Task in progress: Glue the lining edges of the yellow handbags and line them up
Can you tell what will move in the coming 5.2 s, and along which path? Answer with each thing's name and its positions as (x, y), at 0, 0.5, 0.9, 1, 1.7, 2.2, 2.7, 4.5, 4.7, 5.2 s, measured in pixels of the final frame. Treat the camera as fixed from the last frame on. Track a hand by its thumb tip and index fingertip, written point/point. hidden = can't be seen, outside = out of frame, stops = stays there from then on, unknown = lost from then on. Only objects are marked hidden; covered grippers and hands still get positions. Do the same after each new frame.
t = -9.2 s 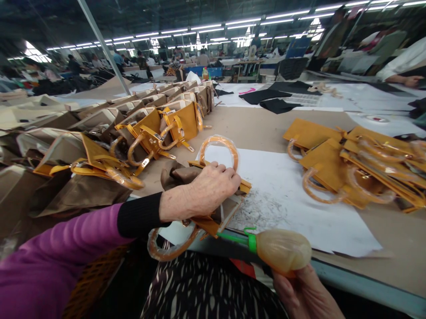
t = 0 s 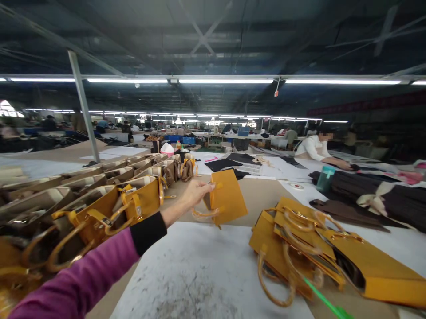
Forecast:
glue bottle with green nozzle: hidden hidden (263, 240) (252, 239) (231, 243) (234, 241) (240, 241) (263, 257) (278, 277) (261, 279)
yellow handbag with brown lining: (226, 198) (213, 273) (193, 296) (189, 302) (183, 292) (192, 285) (179, 279) (176, 289) (149, 303) outside
left hand: (215, 187)/(208, 195) (165, 276)/(156, 285) unknown

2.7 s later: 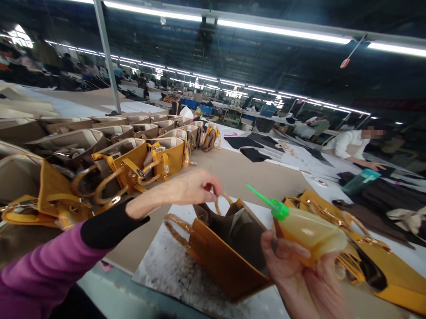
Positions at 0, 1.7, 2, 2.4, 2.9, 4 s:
glue bottle with green nozzle: (308, 235) (340, 260) (342, 279) (313, 271) (305, 266) (309, 270)
yellow handbag with brown lining: (228, 248) (216, 251) (189, 254) (192, 269) (193, 272) hidden
left hand: (213, 204)/(216, 203) (236, 211)/(231, 207) (222, 227)/(221, 217) (234, 248)/(227, 236) (233, 239)/(226, 236) unknown
right hand: (344, 250)/(312, 223) (389, 284)/(340, 246) (366, 293)/(336, 269) (325, 280)/(321, 267) (322, 280)/(313, 260) (310, 288)/(318, 289)

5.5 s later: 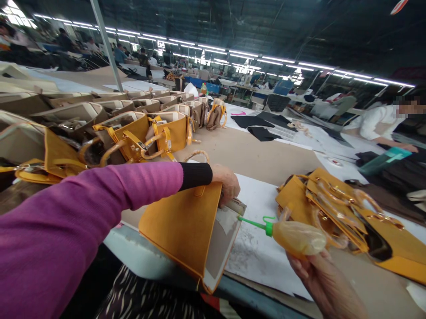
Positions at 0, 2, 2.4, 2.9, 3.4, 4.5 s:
glue bottle with green nozzle: (296, 237) (278, 231) (267, 223) (258, 221) (255, 226) (253, 234)
yellow handbag with brown lining: (191, 229) hidden (211, 188) (198, 197) (191, 206) (187, 210)
right hand: (302, 246)/(302, 240) (288, 239)/(282, 227) (271, 227)/(268, 215) (262, 222)/(259, 214) (260, 228)/(259, 224) (258, 237)/(258, 231)

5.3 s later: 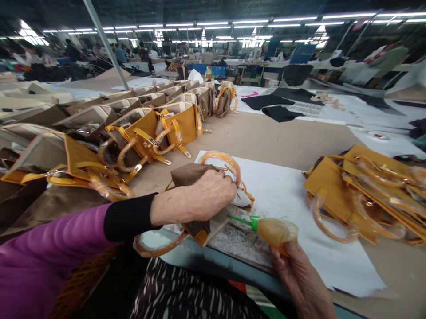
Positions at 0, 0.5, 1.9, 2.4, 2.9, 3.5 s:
glue bottle with green nozzle: (276, 233) (270, 243) (269, 256) (267, 258) (271, 263) (273, 236)
yellow handbag with brown lining: (208, 204) (206, 202) (209, 201) (209, 201) (209, 200) (215, 192)
left hand: (221, 195)/(226, 194) (224, 194)/(226, 194) (226, 192)/(227, 191) (227, 191)/(227, 191) (228, 191)/(228, 190) (236, 183)/(238, 177)
right hand: (283, 237)/(281, 228) (288, 254)/(281, 243) (278, 264)/(274, 257) (277, 267)/(274, 261) (279, 269)/(271, 255) (274, 240)/(274, 225)

